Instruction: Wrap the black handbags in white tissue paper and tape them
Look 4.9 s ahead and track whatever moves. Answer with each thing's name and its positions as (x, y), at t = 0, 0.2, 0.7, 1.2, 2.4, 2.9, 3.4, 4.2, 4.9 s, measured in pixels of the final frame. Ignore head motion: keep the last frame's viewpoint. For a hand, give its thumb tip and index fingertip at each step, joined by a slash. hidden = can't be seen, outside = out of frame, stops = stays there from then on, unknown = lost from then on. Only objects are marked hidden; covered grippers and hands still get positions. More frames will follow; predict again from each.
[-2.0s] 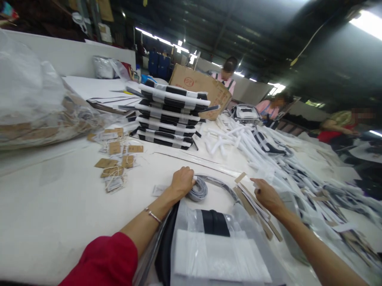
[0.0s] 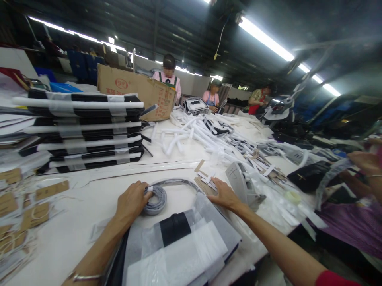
right hand: (208, 197)/(210, 179) (211, 191)/(210, 177) (223, 195)/(222, 184) (229, 214)/(222, 207) (218, 197)/(214, 192) (214, 190)/(208, 182) (205, 178)/(206, 166) (211, 185)/(206, 172) (227, 203)/(223, 195)

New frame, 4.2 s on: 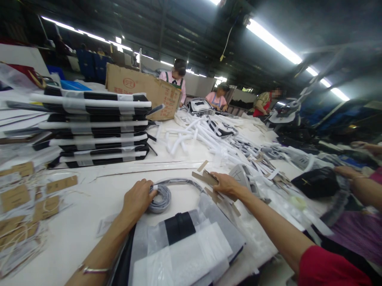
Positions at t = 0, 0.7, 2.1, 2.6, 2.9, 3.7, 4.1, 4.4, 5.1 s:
brown and white paper strip: hidden hidden hidden hidden hidden hidden (221, 180) (228, 180) (168, 193)
right hand: (215, 187)/(210, 173) (232, 205)/(227, 197) (243, 227)/(232, 210) (275, 210)/(269, 206) (274, 202)/(269, 202) (225, 193)/(222, 194) (232, 190)/(229, 191) (235, 189)/(232, 187) (166, 202)/(168, 195)

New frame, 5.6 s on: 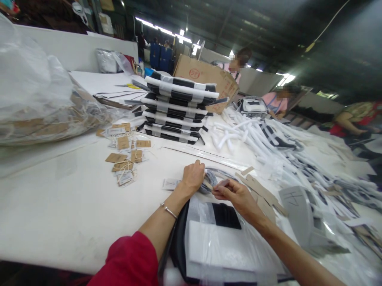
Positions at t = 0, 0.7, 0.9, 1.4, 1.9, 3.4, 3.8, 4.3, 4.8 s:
brown and white paper strip: (209, 186) (214, 188) (214, 185) (209, 189) (206, 192) (209, 185) (209, 185) (211, 186) (218, 173)
left hand: (204, 172)/(202, 170) (204, 169)/(204, 168) (202, 170)/(202, 169) (202, 171)/(202, 171) (203, 171)/(202, 170) (199, 169)/(201, 168) (202, 171)/(202, 170) (203, 171)/(203, 171) (219, 181)/(225, 173)
right hand: (218, 186)/(218, 190) (215, 184)/(214, 188) (211, 183)/(212, 185) (212, 199)/(212, 192) (209, 204)/(208, 197) (214, 199)/(214, 192) (215, 198)/(216, 195) (217, 195)/(218, 195) (224, 178)/(223, 173)

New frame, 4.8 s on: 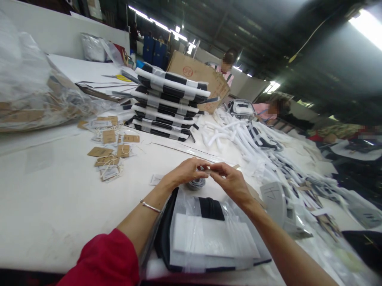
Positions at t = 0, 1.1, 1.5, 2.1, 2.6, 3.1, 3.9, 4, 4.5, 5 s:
brown and white paper strip: (206, 169) (211, 165) (201, 167) (209, 163) (207, 161) (198, 181) (194, 167) (195, 165) (196, 166) (198, 160)
brown and white paper strip: hidden (206, 182) (236, 164) hidden hidden (249, 197) stops
left hand: (206, 176)/(212, 169) (211, 171)/(213, 171) (206, 162)/(206, 165) (209, 166)/(208, 171) (207, 160)/(205, 168) (189, 171)/(192, 166) (192, 169)/(194, 162) (192, 170)/(194, 163) (191, 156)/(189, 165) (197, 163)/(194, 168)
right hand: (211, 173)/(210, 169) (212, 166)/(212, 163) (242, 161)/(246, 160) (211, 156)/(206, 157) (211, 154)/(209, 155) (208, 186)/(210, 188) (199, 174)/(196, 176) (197, 173)/(196, 174) (199, 171)/(195, 172) (201, 173)/(195, 169)

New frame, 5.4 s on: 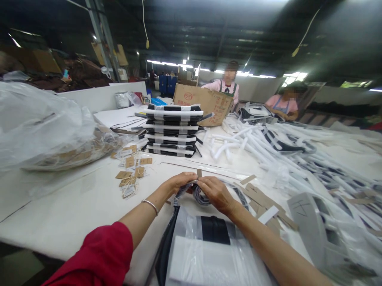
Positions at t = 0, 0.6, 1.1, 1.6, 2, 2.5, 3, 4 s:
coiled grey wrapped strap: (202, 193) (207, 205) (202, 212) (200, 202) (202, 204) (203, 209) stops
brown and white paper strip: (199, 174) (204, 180) (203, 184) (203, 184) (204, 186) (203, 194) (200, 196) (197, 193)
left hand: (201, 179)/(196, 180) (207, 191)/(202, 188) (204, 198)/(200, 192) (204, 194)/(199, 190) (204, 204)/(200, 192) (204, 203)/(201, 194) (201, 200)/(201, 192) (201, 198)/(198, 191)
right hand: (201, 188)/(195, 184) (208, 196)/(207, 200) (203, 199)/(202, 203) (204, 195)/(201, 180) (203, 197)/(204, 192) (206, 196)/(202, 197) (205, 205)/(198, 199) (205, 195)/(199, 198)

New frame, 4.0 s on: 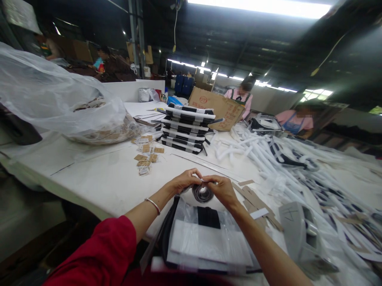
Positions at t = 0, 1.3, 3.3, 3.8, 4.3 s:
coiled grey wrapped strap: (202, 191) (199, 185) (199, 183) (198, 185) (197, 185)
piece of clear tape: hidden hidden (305, 243) (198, 183) (197, 178)
left hand: (203, 183)/(201, 178) (199, 179)/(198, 174) (196, 177)/(194, 172) (197, 180)/(194, 174) (197, 180)/(194, 174)
right hand: (206, 182)/(201, 183) (220, 185)/(218, 179) (308, 244)/(304, 246) (201, 179)/(200, 183) (199, 178)/(201, 189)

